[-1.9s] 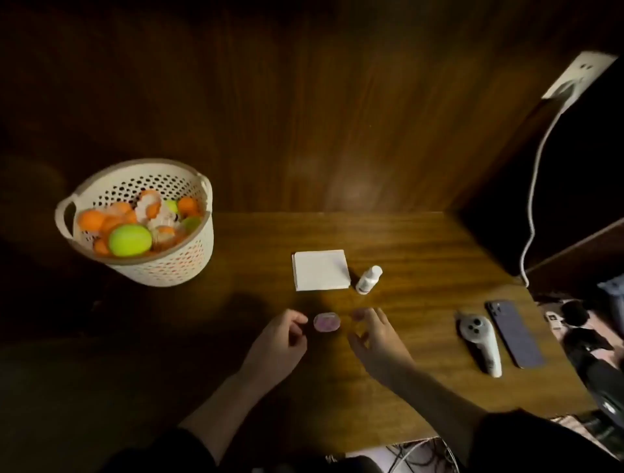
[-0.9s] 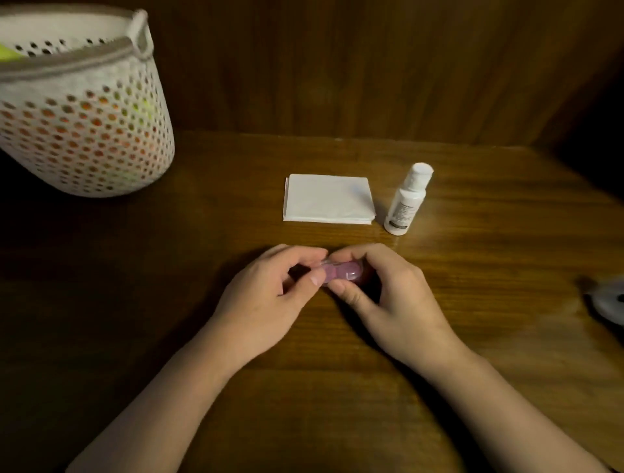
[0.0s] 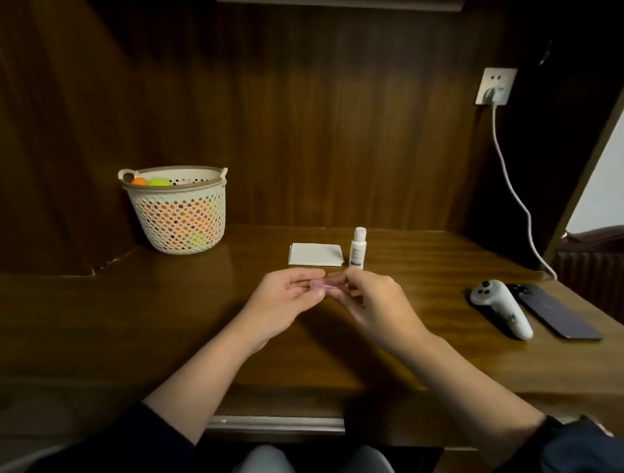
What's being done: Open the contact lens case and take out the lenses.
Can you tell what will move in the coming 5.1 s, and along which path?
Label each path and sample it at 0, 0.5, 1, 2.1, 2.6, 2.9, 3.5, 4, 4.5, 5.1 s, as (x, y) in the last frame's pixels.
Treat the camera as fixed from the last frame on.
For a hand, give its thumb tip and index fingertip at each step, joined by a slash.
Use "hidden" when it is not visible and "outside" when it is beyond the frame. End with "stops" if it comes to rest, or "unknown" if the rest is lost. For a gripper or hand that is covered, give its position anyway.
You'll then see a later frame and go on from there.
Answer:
clear hinged plastic box: (324, 286) (311, 273) (308, 274) (313, 267) (313, 268) (313, 267) (302, 263) (309, 266) (312, 272) (278, 270)
translucent two-well contact lens case: (323, 287) hidden hidden (313, 277) (311, 276) (311, 275) (333, 274) (332, 272) (333, 275) (334, 277)
pink lens case cap: hidden hidden hidden (318, 277) (316, 276) (316, 276) hidden hidden hidden (339, 278)
pink lens case cap: (317, 285) hidden hidden (307, 274) (306, 273) (306, 273) (328, 271) stops
left hand: (321, 291)/(322, 270) (309, 281)/(310, 269) (306, 282)/(308, 272) (306, 283)/(302, 250) (305, 284)/(302, 250) (306, 284)/(303, 250) (301, 275)/(293, 248) (303, 277)/(301, 259) (309, 278)/(307, 267) (280, 273)/(275, 258)
right hand: (328, 293)/(326, 284) (314, 276)/(310, 271) (321, 285)/(310, 273) (318, 269)/(321, 266) (312, 278)/(319, 276) (313, 279)/(319, 274) (328, 270)/(333, 272) (311, 282)/(312, 258) (312, 280)/(313, 270) (322, 276)/(332, 263)

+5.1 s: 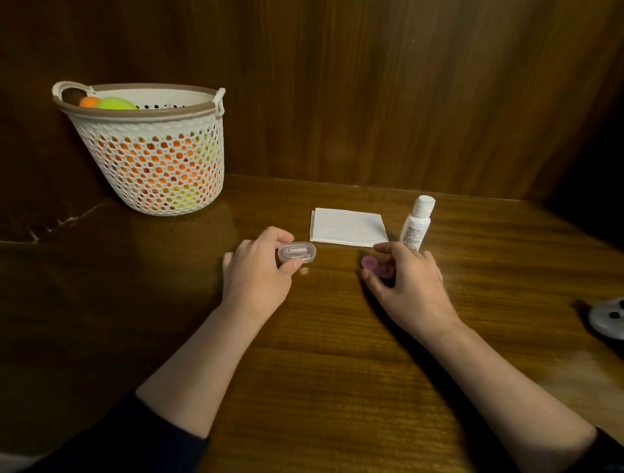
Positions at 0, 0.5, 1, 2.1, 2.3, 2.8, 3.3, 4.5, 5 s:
translucent two-well contact lens case: (377, 268) (357, 278) (347, 287) stops
pink lens case cap: (385, 270) (366, 277) (357, 285) (356, 288) (356, 288) (356, 288) (356, 288) (357, 289) hidden
pink lens case cap: (370, 262) (348, 275) (339, 284) stops
left hand: (298, 256)/(292, 233) (345, 279)/(350, 258) (346, 288)/(353, 276) (342, 286)/(352, 270) stops
right hand: (360, 265)/(374, 245) (351, 283)/(359, 267) (346, 293)/(356, 286) (344, 297)/(352, 277) (351, 297)/(352, 280) (351, 298)/(352, 273) (349, 300)/(351, 269) (346, 304)/(347, 273) (379, 262)/(378, 260)

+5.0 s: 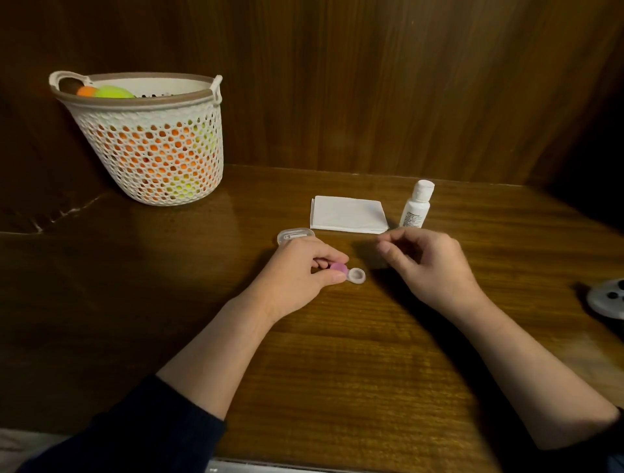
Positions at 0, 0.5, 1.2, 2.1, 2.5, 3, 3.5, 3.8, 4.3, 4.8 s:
pink lens case cap: (338, 268) (340, 267) (347, 266) (359, 276) stops
left hand: (342, 271)/(352, 253) (345, 266)/(348, 247) (338, 270)/(343, 269) (344, 278)/(348, 270) stops
right hand: (378, 247)/(377, 245) (380, 253)/(373, 248) (353, 277)/(358, 253) (347, 281)/(360, 276) (349, 286)/(358, 277) (354, 290)/(356, 280) (347, 284)/(347, 256) (347, 287)/(355, 254) (356, 286)/(351, 260) (352, 282)/(352, 256)

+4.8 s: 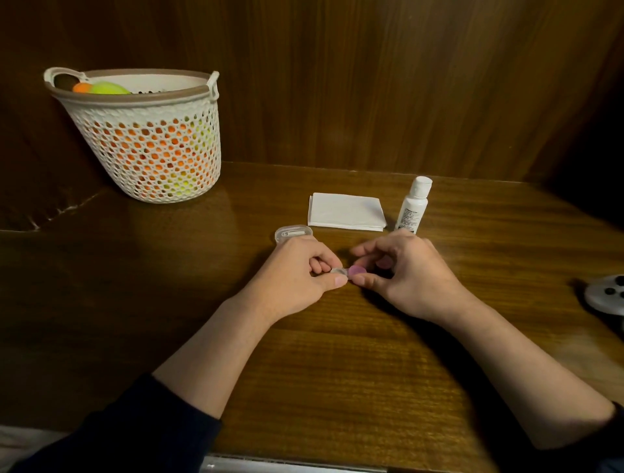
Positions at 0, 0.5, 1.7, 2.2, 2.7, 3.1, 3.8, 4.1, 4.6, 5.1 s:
pink lens case cap: (357, 272) (357, 273) (358, 273) (359, 275) (359, 274) (359, 274) (382, 270) (391, 269) (405, 266) (405, 266)
right hand: (349, 279)/(349, 253) (345, 283)/(347, 247) (348, 284)/(347, 246) (357, 287)/(350, 247) (353, 292)/(345, 246) (352, 287)/(344, 250) (397, 227)/(388, 225) (398, 242)/(405, 246) (355, 270)/(358, 251) (346, 282)/(349, 267)

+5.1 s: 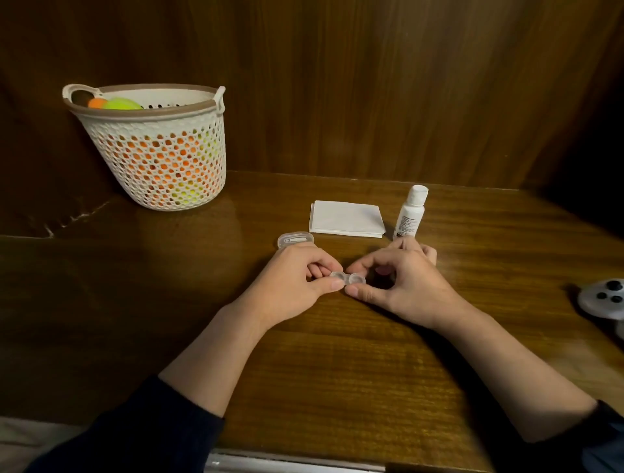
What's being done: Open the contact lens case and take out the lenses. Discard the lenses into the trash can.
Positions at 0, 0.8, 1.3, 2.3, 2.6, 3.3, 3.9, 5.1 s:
translucent two-well contact lens case: (348, 279) (42, 446) outside outside hidden hidden hidden outside
left hand: (340, 278)/(346, 267) (54, 437)/(58, 410) outside outside outside outside outside outside
right hand: (345, 286)/(349, 272) outside/(25, 453) outside outside outside outside outside (1, 415)/(7, 383)

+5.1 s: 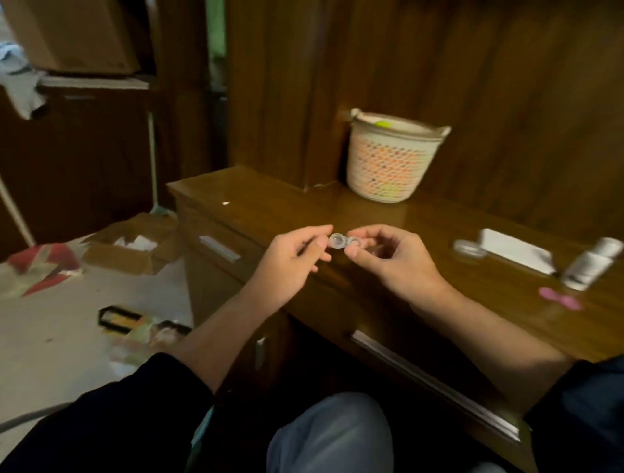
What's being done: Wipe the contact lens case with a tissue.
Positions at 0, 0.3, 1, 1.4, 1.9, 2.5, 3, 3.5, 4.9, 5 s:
translucent two-well contact lens case: (345, 241) (488, 261) (526, 306) stops
left hand: (319, 239)/(328, 225) (474, 260)/(490, 249) (515, 299)/(517, 294) (517, 249)/(507, 263) (467, 228)/(486, 208) (467, 231)/(485, 217) (480, 228)/(495, 214) (482, 235)/(492, 230) (479, 240)/(492, 238) (478, 240)/(492, 238)
right hand: (345, 249)/(348, 238) (491, 269)/(491, 256) (527, 306)/(522, 302) (550, 258)/(555, 268) (494, 245)/(494, 235) (499, 248)/(497, 246) (507, 233)/(507, 236) (504, 235)/(505, 227) (497, 215)/(516, 220) (498, 215)/(517, 215)

